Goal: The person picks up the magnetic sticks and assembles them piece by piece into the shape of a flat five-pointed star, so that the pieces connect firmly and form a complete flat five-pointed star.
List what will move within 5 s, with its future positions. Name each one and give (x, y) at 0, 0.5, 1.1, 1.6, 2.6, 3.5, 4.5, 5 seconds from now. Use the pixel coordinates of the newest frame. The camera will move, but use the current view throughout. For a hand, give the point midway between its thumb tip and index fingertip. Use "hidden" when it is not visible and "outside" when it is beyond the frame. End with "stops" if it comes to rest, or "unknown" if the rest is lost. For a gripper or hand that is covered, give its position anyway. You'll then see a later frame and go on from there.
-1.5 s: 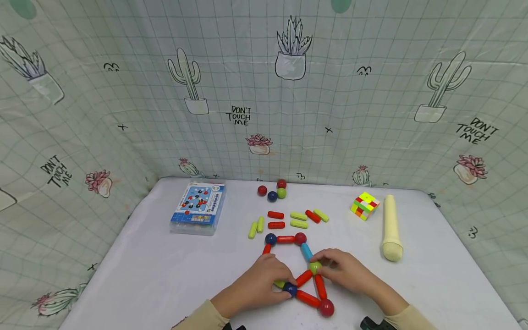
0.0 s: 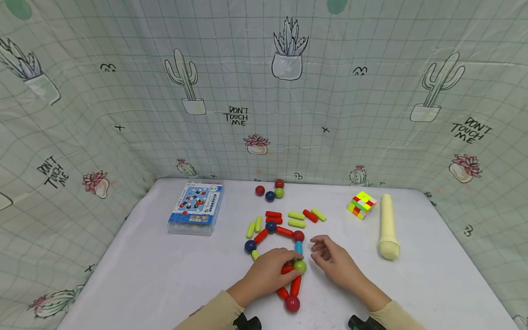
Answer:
lime green magnetic stick: (318, 214) (318, 214) (322, 216) (326, 242) (316, 268) (315, 262) stops
red magnetic stick: (310, 215) (310, 215) (310, 215) (310, 215) (310, 215) (310, 215) (311, 215) (320, 231)
right hand: (312, 247) (324, 218) (325, 217) (329, 242) (319, 266) (320, 245) (311, 215) (321, 232)

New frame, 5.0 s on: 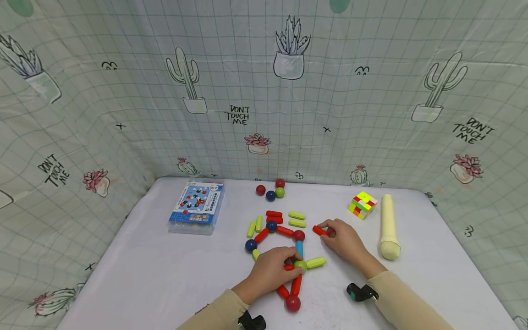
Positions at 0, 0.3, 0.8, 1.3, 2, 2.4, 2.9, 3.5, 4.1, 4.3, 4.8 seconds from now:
red magnetic stick: (321, 231) (323, 242) (318, 243) (313, 243) stops
right hand: (322, 231) (324, 242) (320, 243) (315, 243) (316, 242) (316, 232) (306, 213) (294, 198) (284, 191) stops

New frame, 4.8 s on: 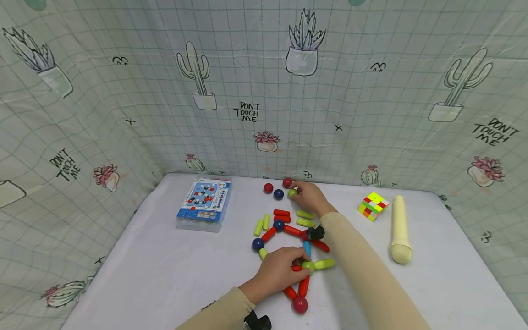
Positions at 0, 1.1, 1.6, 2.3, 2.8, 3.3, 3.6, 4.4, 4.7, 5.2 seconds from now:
magnetic stick and ball frame: (288, 258) (288, 257) (287, 257) (290, 258) (291, 258) (291, 258) (292, 258) (297, 267) (294, 266) (287, 264)
lime green magnetic stick: (325, 264) (325, 264) (325, 264) (325, 264) (325, 264) (325, 264) (325, 264) (325, 280) (314, 292) (293, 291)
red magnetic stick: (321, 246) (321, 246) (321, 246) (321, 246) (321, 246) (321, 246) (321, 246) (330, 266) (327, 281) (310, 286)
lime green magnetic ball: (293, 193) (315, 212) (329, 232) (338, 254) (336, 253) (336, 254) (336, 254) (342, 279) (333, 302) (308, 308)
left hand: (313, 265) (313, 265) (313, 265) (313, 265) (313, 265) (313, 265) (313, 265) (315, 279) (303, 281) (288, 276)
right hand: (293, 192) (315, 210) (328, 230) (336, 251) (335, 250) (327, 249) (331, 250) (318, 248) (322, 259) (312, 265)

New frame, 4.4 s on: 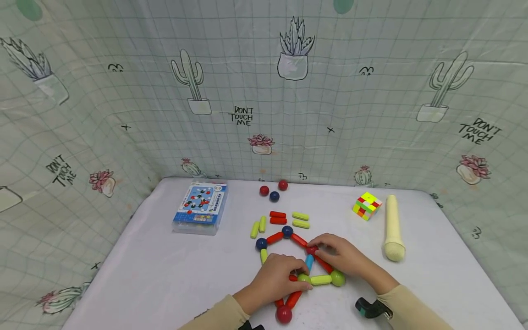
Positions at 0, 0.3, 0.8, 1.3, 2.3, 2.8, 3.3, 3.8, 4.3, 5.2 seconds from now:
lime green magnetic stick: (320, 280) (310, 291) (290, 291) stops
red magnetic stick: (325, 265) (322, 280) (306, 286) stops
lime green magnetic ball: (337, 278) (328, 301) (304, 307) stops
lime green magnetic stick: (301, 224) (301, 224) (301, 224) (301, 224) (304, 225) (325, 244) (331, 261) (329, 262) (323, 263) (323, 262)
left hand: (310, 278) (299, 281) (284, 277) (303, 266) (315, 265) stops
right hand: (313, 248) (317, 259) (308, 265) (317, 245) (308, 226) (327, 245) (334, 260) (330, 261) (325, 260) (321, 236)

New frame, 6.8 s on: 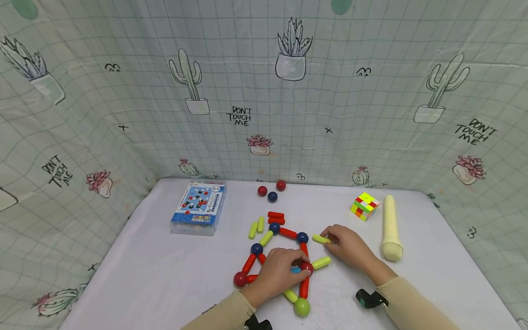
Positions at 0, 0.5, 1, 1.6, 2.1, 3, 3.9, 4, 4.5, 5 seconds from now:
dark blue magnetic ball: (272, 196) (272, 196) (272, 196) (272, 196) (272, 196) (272, 196) (272, 196) (274, 197) (279, 201) (298, 211)
right hand: (323, 240) (325, 244) (320, 243) (321, 240) (315, 227) (286, 203) (273, 197) (274, 198) (280, 201) (298, 210)

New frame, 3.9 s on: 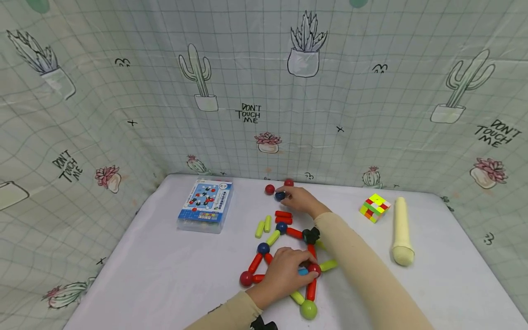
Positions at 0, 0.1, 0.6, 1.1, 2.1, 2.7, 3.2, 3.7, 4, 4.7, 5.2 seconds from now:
magnetic stick and ball frame: (289, 266) (288, 266) (289, 266) (289, 266) (289, 266) (292, 266) (293, 265) (292, 265) (292, 265) (293, 265) (306, 266)
lime green magnetic stick: (297, 297) (297, 297) (297, 297) (297, 297) (297, 297) (297, 297) (297, 297) (297, 297) (297, 297) (294, 294) (323, 294)
red magnetic stick: (311, 290) (311, 290) (311, 290) (311, 290) (311, 290) (311, 290) (311, 290) (311, 290) (311, 290) (312, 290) (336, 283)
lime green magnetic ball: (309, 310) (309, 310) (309, 310) (309, 310) (309, 310) (309, 310) (309, 310) (309, 310) (309, 310) (309, 311) (341, 303)
lime green magnetic stick: (328, 265) (328, 265) (328, 265) (328, 265) (328, 265) (328, 265) (328, 265) (328, 265) (328, 265) (327, 264) (341, 250)
lime green magnetic stick: (320, 245) (320, 245) (320, 245) (320, 245) (320, 245) (320, 245) (320, 245) (320, 245) (320, 245) (326, 247) (331, 238)
dark blue magnetic ball: (280, 195) (282, 196) (287, 201) (306, 211) (342, 243) (342, 253) (342, 255) (342, 255) (341, 255) (342, 257) (348, 242)
left hand: (319, 268) (319, 268) (319, 268) (319, 268) (319, 268) (319, 268) (319, 268) (320, 268) (320, 269) (273, 242) (284, 256)
right hand: (281, 196) (281, 197) (287, 200) (306, 210) (341, 241) (340, 249) (334, 250) (338, 254) (335, 250) (318, 268) (330, 262)

